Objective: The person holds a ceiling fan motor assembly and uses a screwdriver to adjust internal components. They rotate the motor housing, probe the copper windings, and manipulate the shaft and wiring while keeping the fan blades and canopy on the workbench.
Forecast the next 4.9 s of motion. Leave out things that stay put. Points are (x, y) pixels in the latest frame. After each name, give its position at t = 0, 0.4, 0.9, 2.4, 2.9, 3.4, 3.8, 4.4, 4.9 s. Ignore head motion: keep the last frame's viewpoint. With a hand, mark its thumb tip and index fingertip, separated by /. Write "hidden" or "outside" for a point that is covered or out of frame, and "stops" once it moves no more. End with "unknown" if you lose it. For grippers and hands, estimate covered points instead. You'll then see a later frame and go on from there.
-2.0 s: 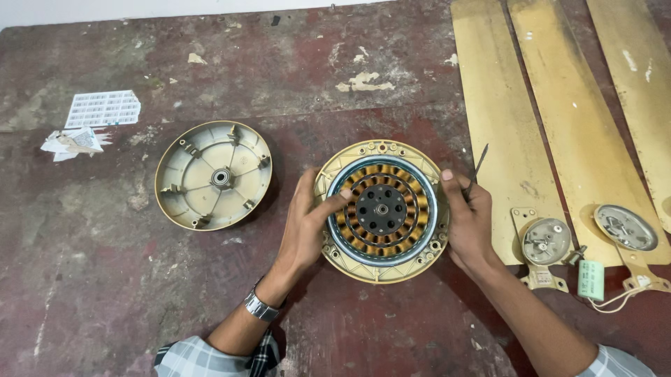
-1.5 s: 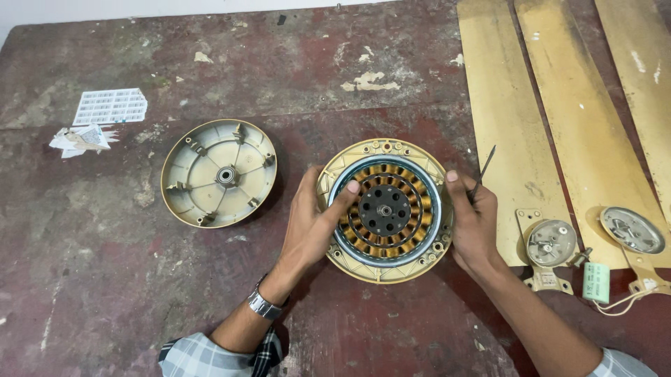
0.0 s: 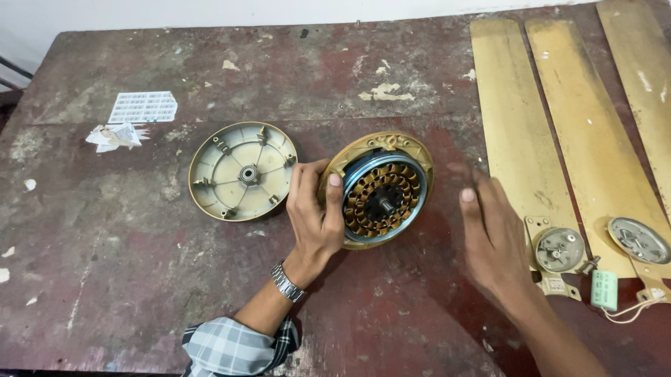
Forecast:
gold and blue fan motor assembly: (375, 192) (379, 195) (388, 195) (421, 213) (428, 215) (438, 215) (427, 211) (439, 210) (451, 205)
black-handled screwdriver: hidden (428, 226) (422, 213) hidden hidden hidden hidden hidden hidden
left hand: (335, 174)/(330, 164) (335, 177)/(335, 165) (345, 186)/(344, 169) (424, 237)/(405, 196) (439, 250)/(413, 201) (451, 261)/(430, 206) (429, 245)/(413, 198) (423, 249)/(430, 196) (445, 215)/(447, 184)
right hand: (460, 193)/(452, 174) (432, 233)/(430, 222) (433, 221)/(425, 204) (438, 233)/(442, 237) (448, 234)/(453, 229) (456, 215)/(440, 248) (450, 229)/(457, 225) (448, 233)/(452, 236) (449, 241)/(446, 234)

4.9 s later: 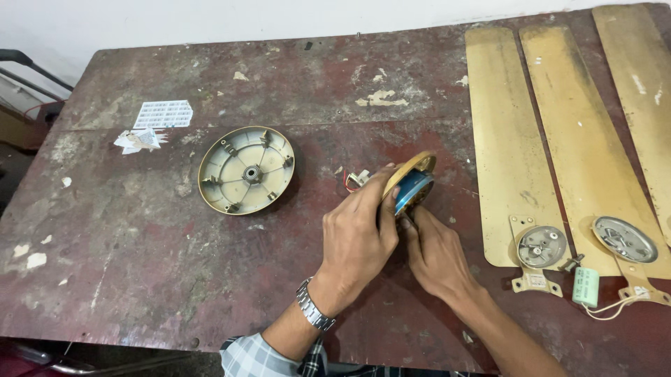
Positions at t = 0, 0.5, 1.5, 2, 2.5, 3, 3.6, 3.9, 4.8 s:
gold and blue fan motor assembly: (405, 188) (414, 194) (404, 190) (400, 198) (407, 200) (413, 205) (414, 201) (411, 201) (405, 208)
left hand: (390, 192)/(390, 165) (399, 206)/(400, 179) (393, 197)/(391, 168) (379, 210)/(393, 167) (370, 206)/(372, 173) (380, 174)/(369, 205) (377, 201)/(373, 164) (383, 210)/(365, 179) (379, 199)/(357, 174)
right hand: (411, 224)/(410, 219) (413, 228)/(410, 219) (422, 212)/(417, 243) (377, 260)/(430, 152) (397, 256)/(436, 152) (411, 261)/(437, 156) (408, 259)/(441, 151) (408, 260)/(438, 150) (398, 259)/(434, 160)

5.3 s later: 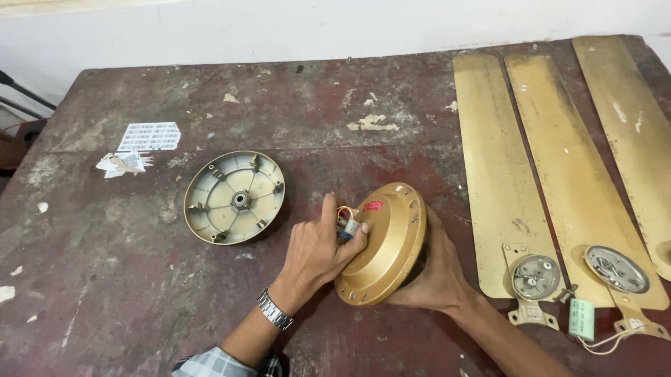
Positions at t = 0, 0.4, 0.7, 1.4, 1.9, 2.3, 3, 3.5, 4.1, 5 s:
gold and blue fan motor assembly: (382, 244) (356, 237) (346, 229) (340, 223) (337, 218) (338, 211) (337, 206) (338, 209) (349, 214) (373, 231)
black-handled screwdriver: hidden hidden hidden (401, 205) (398, 211) (402, 210) (405, 208) (404, 214) (404, 219) hidden
left hand: (369, 226)/(339, 211) (335, 212)/(318, 205) (322, 204)/(313, 206) (322, 226)/(328, 218) (298, 201)/(322, 201) (275, 218)/(309, 193) (324, 211)/(304, 186) (317, 222)/(307, 191) (331, 247)/(316, 197) (350, 249)/(351, 225)
right hand: (372, 294)/(415, 202) (347, 292)/(385, 193) (363, 244)/(379, 180) (372, 195)/(373, 183) (376, 193)/(374, 191) (383, 189)/(380, 188) (382, 193)/(383, 185) (391, 194)/(386, 186) (401, 192)/(393, 183) (428, 249)/(432, 231)

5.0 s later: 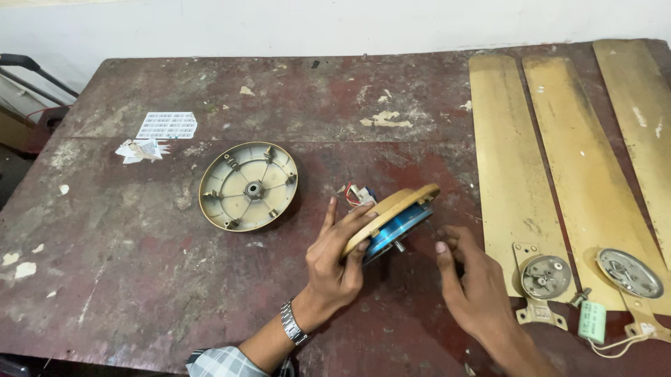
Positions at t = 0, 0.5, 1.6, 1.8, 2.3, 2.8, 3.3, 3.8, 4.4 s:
left hand: (366, 238)/(369, 215) (380, 260)/(361, 213) (380, 227)/(353, 210) (365, 231)/(353, 205) (373, 244)/(347, 205) (396, 258)/(323, 191) (363, 248)/(348, 246) (366, 239)/(359, 237) (360, 229)/(356, 238)
right hand: (442, 244)/(446, 227) (427, 225)/(442, 189) (435, 229)/(448, 194) (436, 232)/(451, 196) (438, 233)/(449, 200) (416, 260)/(438, 235) (400, 259)/(419, 224) (408, 248)/(418, 219) (394, 257)/(415, 221)

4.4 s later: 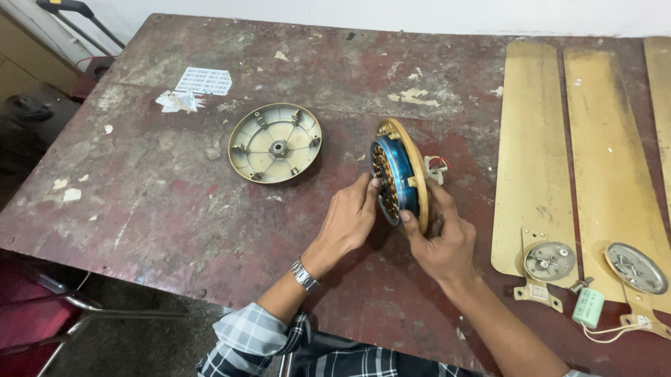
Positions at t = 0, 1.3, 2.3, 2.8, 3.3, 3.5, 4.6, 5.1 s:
gold and blue fan motor assembly: (399, 177) (378, 163) (409, 162) (417, 171) (404, 163) (409, 165) (407, 156) (414, 161)
left hand: (375, 180)/(369, 190) (378, 178)/(358, 134) (403, 189)/(396, 145) (407, 194)/(403, 164) (394, 185)/(384, 149) (397, 190)/(390, 154) (384, 175)/(383, 148) (393, 185)/(395, 158)
right hand: (404, 208)/(429, 176) (417, 179)/(419, 160) (423, 182)/(423, 183) (424, 194)/(430, 175) (417, 191)/(426, 188) (427, 191)/(421, 189) (442, 182)/(429, 196) (444, 186)/(445, 192)

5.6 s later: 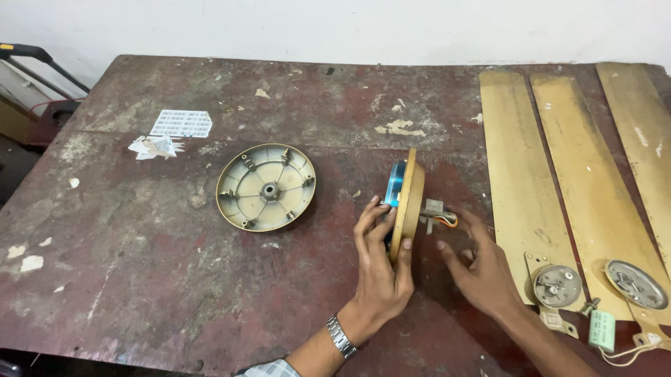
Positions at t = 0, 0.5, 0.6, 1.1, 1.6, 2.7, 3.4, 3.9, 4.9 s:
gold and blue fan motor assembly: (405, 203) (409, 206) (413, 201) (412, 205) (414, 202) (412, 199) (406, 199) (404, 197) (392, 197)
left hand: (405, 241)/(392, 212) (424, 264)/(408, 215) (417, 257)/(415, 213) (415, 258)/(372, 161) (434, 254)/(374, 165) (427, 256)/(371, 163) (421, 250)/(372, 161) (418, 248)/(368, 163) (409, 239)/(359, 163)
right hand: (446, 240)/(457, 208) (453, 203)/(453, 204) (453, 199)/(446, 209) (452, 194)/(460, 220) (453, 189)/(443, 188) (445, 193)/(436, 178) (458, 185)/(448, 177) (454, 193)/(453, 192) (439, 197)/(436, 180)

